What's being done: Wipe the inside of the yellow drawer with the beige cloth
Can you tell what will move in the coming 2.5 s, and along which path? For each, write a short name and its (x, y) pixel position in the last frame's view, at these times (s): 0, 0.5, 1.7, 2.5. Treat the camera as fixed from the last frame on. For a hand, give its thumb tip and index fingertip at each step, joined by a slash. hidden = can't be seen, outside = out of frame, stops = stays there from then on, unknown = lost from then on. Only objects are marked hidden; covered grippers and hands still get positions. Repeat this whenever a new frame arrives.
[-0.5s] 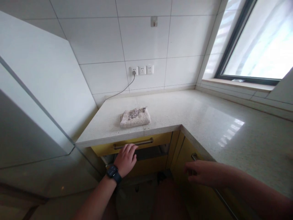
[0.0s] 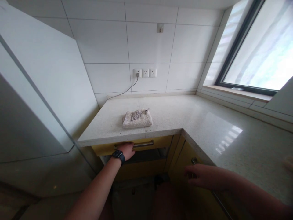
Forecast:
yellow drawer with metal handle: (133, 145) (133, 148) (128, 165) (127, 182)
left hand: (133, 150)/(133, 148) (135, 150)/(132, 152) (137, 174)/(132, 173) (139, 190)/(133, 191)
right hand: (191, 184)/(187, 181) (184, 175)/(181, 173) (130, 128)/(134, 114) (134, 125)/(136, 116)

